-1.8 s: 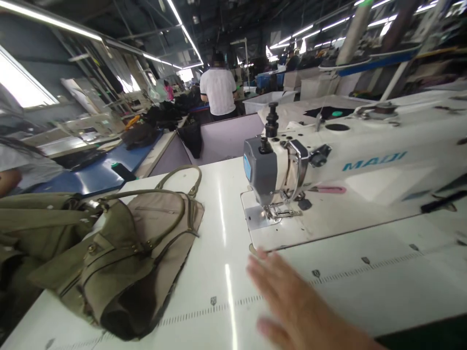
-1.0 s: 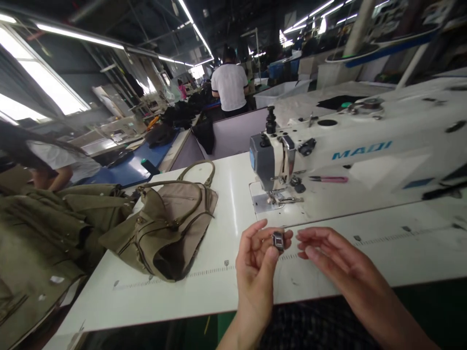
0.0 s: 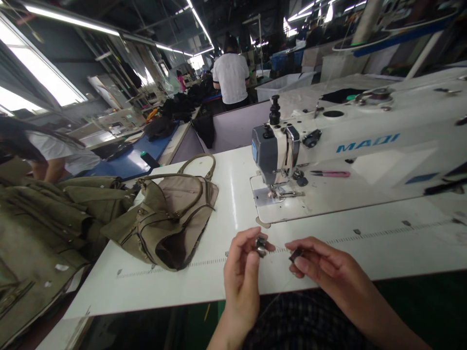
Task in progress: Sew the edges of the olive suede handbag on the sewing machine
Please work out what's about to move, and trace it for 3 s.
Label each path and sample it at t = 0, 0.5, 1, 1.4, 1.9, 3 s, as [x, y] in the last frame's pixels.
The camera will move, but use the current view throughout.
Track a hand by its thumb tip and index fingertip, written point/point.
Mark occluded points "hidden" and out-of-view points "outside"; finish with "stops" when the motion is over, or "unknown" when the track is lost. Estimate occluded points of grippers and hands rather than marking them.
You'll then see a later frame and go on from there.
metal bobbin case: [260, 246] [207, 261] [245, 244] [279, 230] [288, 249] [277, 235]
small thread bobbin: [296, 255] [353, 231] [326, 236] [317, 246] [293, 248] hidden
left hand: [251, 251]/[255, 232] [198, 263]/[201, 249] unknown
right hand: [296, 255]/[289, 249] [354, 232]/[347, 238] [332, 237]/[320, 233] [319, 247]/[314, 248] [293, 254]/[304, 267] [330, 177]/[320, 175]

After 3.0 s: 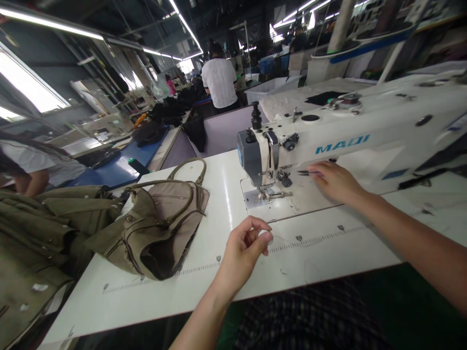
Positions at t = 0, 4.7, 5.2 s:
olive suede handbag: [152, 229] [156, 219] [169, 227]
left hand: [273, 232]/[268, 233] [198, 234]/[204, 217] [185, 238]/[181, 222]

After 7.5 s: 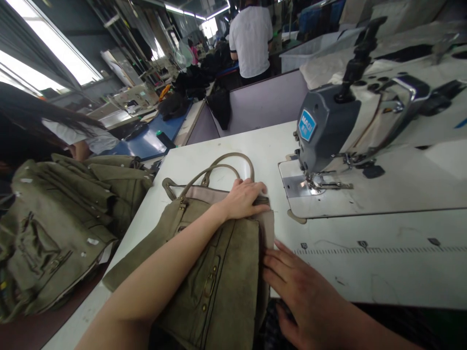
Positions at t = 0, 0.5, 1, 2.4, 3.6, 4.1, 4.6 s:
olive suede handbag: [207, 267] [203, 267] [212, 261] [269, 245] [269, 237] [264, 237] [262, 237]
left hand: [271, 210]/[268, 197] [259, 203]/[256, 203] [269, 201]/[265, 202] [301, 181]/[296, 175] [299, 180]/[296, 176] [299, 176]/[297, 171] [311, 245]/[284, 246]
right hand: [274, 305]/[254, 276] [305, 255]/[293, 224] [297, 277]/[280, 247] [329, 203]/[313, 205] [330, 204]/[314, 204] [329, 205]/[311, 203] [343, 284]/[317, 283]

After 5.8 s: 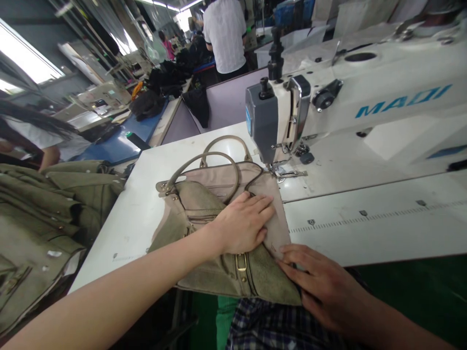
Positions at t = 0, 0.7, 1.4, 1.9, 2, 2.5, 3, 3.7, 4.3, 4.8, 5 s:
olive suede handbag: [223, 231] [226, 223] [223, 193] [224, 208] [228, 228] [222, 246] [227, 241] [225, 235] [222, 214] [220, 210] [219, 219]
left hand: [268, 231]/[274, 211] [278, 214]/[278, 201] [265, 179]/[260, 183] [280, 271]/[284, 270] [265, 246]/[279, 232] [259, 230]/[246, 228] [253, 228]/[271, 199] [249, 227]/[275, 204] [244, 197]/[268, 179] [277, 268]/[251, 253] [289, 292]/[278, 249]
right hand: [298, 281]/[272, 266] [297, 243]/[285, 253] [280, 198]/[276, 211] [286, 206]/[270, 209] [290, 224]/[273, 226] [304, 246]/[280, 251] [299, 223]/[276, 224] [303, 238]/[275, 233] [287, 201]/[268, 202] [287, 213]/[274, 222] [286, 220]/[275, 229]

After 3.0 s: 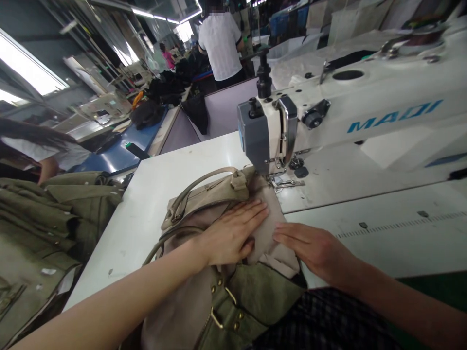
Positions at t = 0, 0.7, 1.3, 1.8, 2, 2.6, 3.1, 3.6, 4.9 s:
olive suede handbag: [223, 258] [222, 251] [219, 227] [216, 225] [215, 235] [216, 238] [217, 235] [217, 215] [215, 211]
left hand: [250, 242]/[268, 211] [247, 241]/[272, 216] [241, 209]/[265, 190] [274, 289]/[248, 272] [287, 318]/[275, 267] [265, 239]/[270, 212] [259, 228]/[270, 208] [277, 260]/[271, 240] [252, 256]/[278, 222]
right hand: [296, 238]/[273, 239] [301, 254]/[273, 248] [285, 213]/[265, 214] [284, 227]/[271, 236] [283, 235]/[273, 244] [296, 254]/[277, 252] [294, 241]/[278, 242] [287, 218]/[274, 219] [292, 242]/[277, 238]

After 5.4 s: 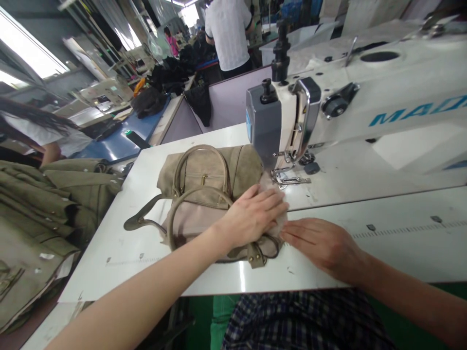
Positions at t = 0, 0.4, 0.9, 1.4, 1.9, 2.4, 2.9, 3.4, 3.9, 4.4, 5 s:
olive suede handbag: [215, 204] [218, 205] [217, 194] [215, 184] [210, 172] [206, 172] [180, 267] [188, 245] [148, 244] [190, 256] [196, 252]
left hand: [274, 217]/[278, 199] [271, 217]/[276, 201] [277, 239]/[274, 210] [257, 216]/[273, 205] [258, 192]/[270, 183] [200, 215]/[195, 215] [215, 189]/[208, 169] [227, 215]/[221, 205] [127, 174]/[111, 172] [226, 189]/[238, 187] [245, 190]/[238, 180]
right hand: [297, 238]/[281, 236] [301, 236]/[284, 236] [291, 217]/[279, 218] [287, 206]/[272, 204] [282, 203]/[270, 193] [276, 214]/[260, 196] [251, 210]/[241, 193] [264, 249]/[246, 232] [229, 273]/[209, 261] [274, 297]/[259, 300] [264, 229]/[248, 230]

